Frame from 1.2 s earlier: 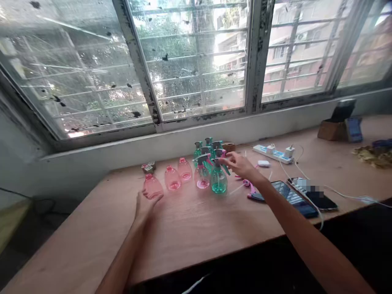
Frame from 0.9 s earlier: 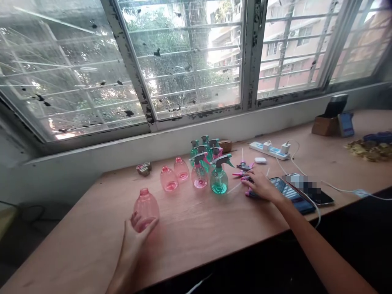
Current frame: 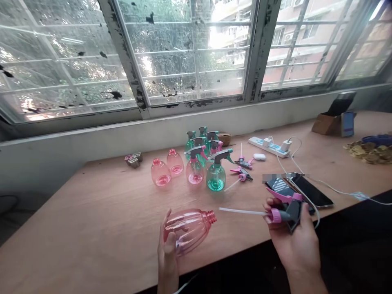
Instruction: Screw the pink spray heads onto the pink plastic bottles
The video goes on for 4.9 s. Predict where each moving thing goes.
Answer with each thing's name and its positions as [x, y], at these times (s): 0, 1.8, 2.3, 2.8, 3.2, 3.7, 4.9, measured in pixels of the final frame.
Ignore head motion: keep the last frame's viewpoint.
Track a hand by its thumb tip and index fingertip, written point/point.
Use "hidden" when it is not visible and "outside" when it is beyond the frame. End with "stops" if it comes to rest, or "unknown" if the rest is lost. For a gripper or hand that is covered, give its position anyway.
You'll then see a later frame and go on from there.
pink plastic bottle: [189, 229] [200, 241] [205, 257] [195, 245] [206, 242] [195, 252] [196, 188]
pink and grey spray head: [290, 212] [234, 214] [230, 215] [244, 235] [242, 213] [236, 222] [189, 167]
left hand: [171, 227]/[169, 212] [185, 261]/[157, 220] unknown
right hand: [302, 199]/[280, 197] [229, 215]/[226, 242] [227, 214]/[226, 244] [235, 242]/[221, 235] [238, 213]/[231, 230] [229, 224]/[231, 254] [232, 170]/[235, 165]

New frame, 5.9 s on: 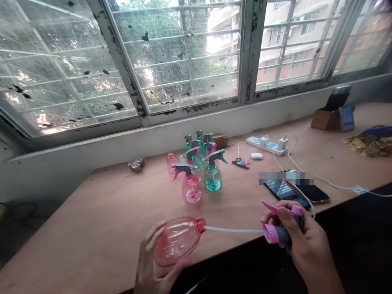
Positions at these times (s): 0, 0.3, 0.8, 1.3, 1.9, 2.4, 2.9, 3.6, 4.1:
pink plastic bottle: [178, 240] [180, 240] [196, 235] [188, 222] [183, 232] [183, 249] [191, 246] [180, 243] [151, 203]
pink and grey spray head: [284, 226] [272, 223] [240, 219] [232, 225] [224, 220] [224, 243] [229, 219] [219, 211] [138, 184]
left hand: [184, 255]/[163, 230] [184, 255]/[167, 231] [201, 256]/[175, 220] [191, 242]/[169, 218] [168, 242]/[158, 223] [156, 233]/[173, 226] [175, 249]/[166, 218] [175, 255]/[156, 230] [155, 209]/[144, 199]
right hand: [277, 206]/[274, 210] [265, 204]/[263, 210] [233, 212]/[232, 205] [215, 237]/[216, 228] [214, 216]/[216, 229] [212, 255]/[212, 245] [227, 215]/[223, 227] [214, 206]/[212, 222] [229, 170]/[230, 174]

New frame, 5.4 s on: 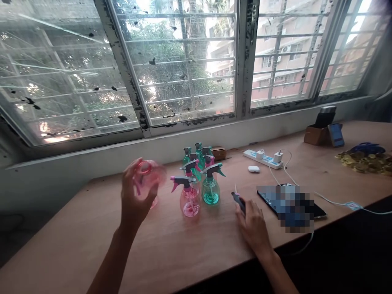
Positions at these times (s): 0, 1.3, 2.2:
pink plastic bottle: [151, 176] [179, 252] [188, 235]
pink and grey spray head: [239, 203] [211, 237] [220, 232]
left hand: [159, 181]/[143, 162] [174, 257]/[165, 245] [173, 255]/[163, 236]
right hand: [237, 205]/[236, 198] [209, 240]/[209, 235] [219, 231]/[218, 241]

